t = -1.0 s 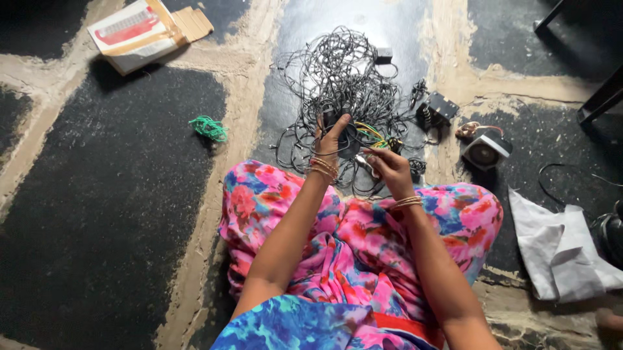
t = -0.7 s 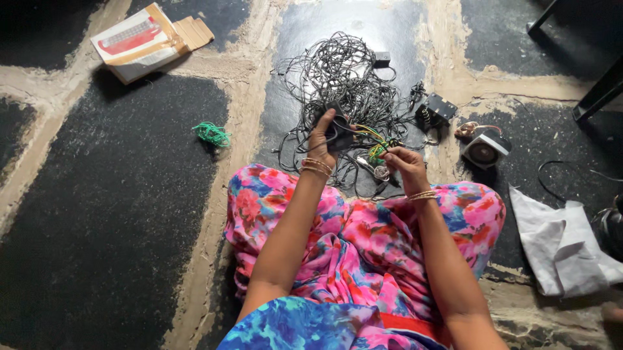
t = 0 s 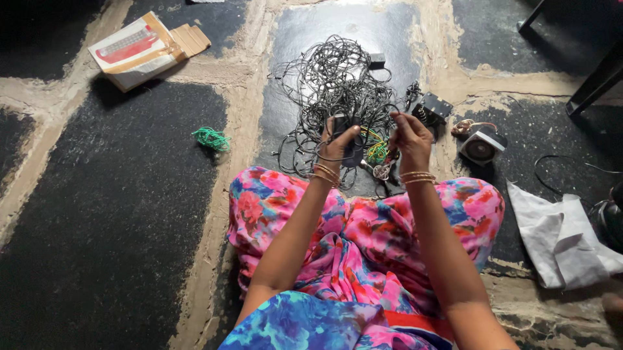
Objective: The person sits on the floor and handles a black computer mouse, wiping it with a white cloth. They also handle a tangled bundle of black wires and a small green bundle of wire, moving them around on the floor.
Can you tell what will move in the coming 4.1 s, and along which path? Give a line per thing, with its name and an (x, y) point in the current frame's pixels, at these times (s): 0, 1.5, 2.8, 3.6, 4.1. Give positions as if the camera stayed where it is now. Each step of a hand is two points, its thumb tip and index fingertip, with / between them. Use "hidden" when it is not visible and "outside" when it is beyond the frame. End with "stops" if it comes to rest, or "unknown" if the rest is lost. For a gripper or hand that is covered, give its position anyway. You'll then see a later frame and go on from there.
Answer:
black wired computer mouse: (348, 139) (327, 130) (347, 143) (363, 163) (366, 168)
left hand: (356, 129)/(347, 123) (328, 120)/(329, 118) (356, 136)/(347, 123) (373, 157)/(375, 137) (373, 165)/(370, 151)
right hand: (400, 117)/(394, 115) (362, 161)/(353, 165) (405, 134)/(404, 137) (391, 123)/(384, 126) (375, 137)/(375, 133)

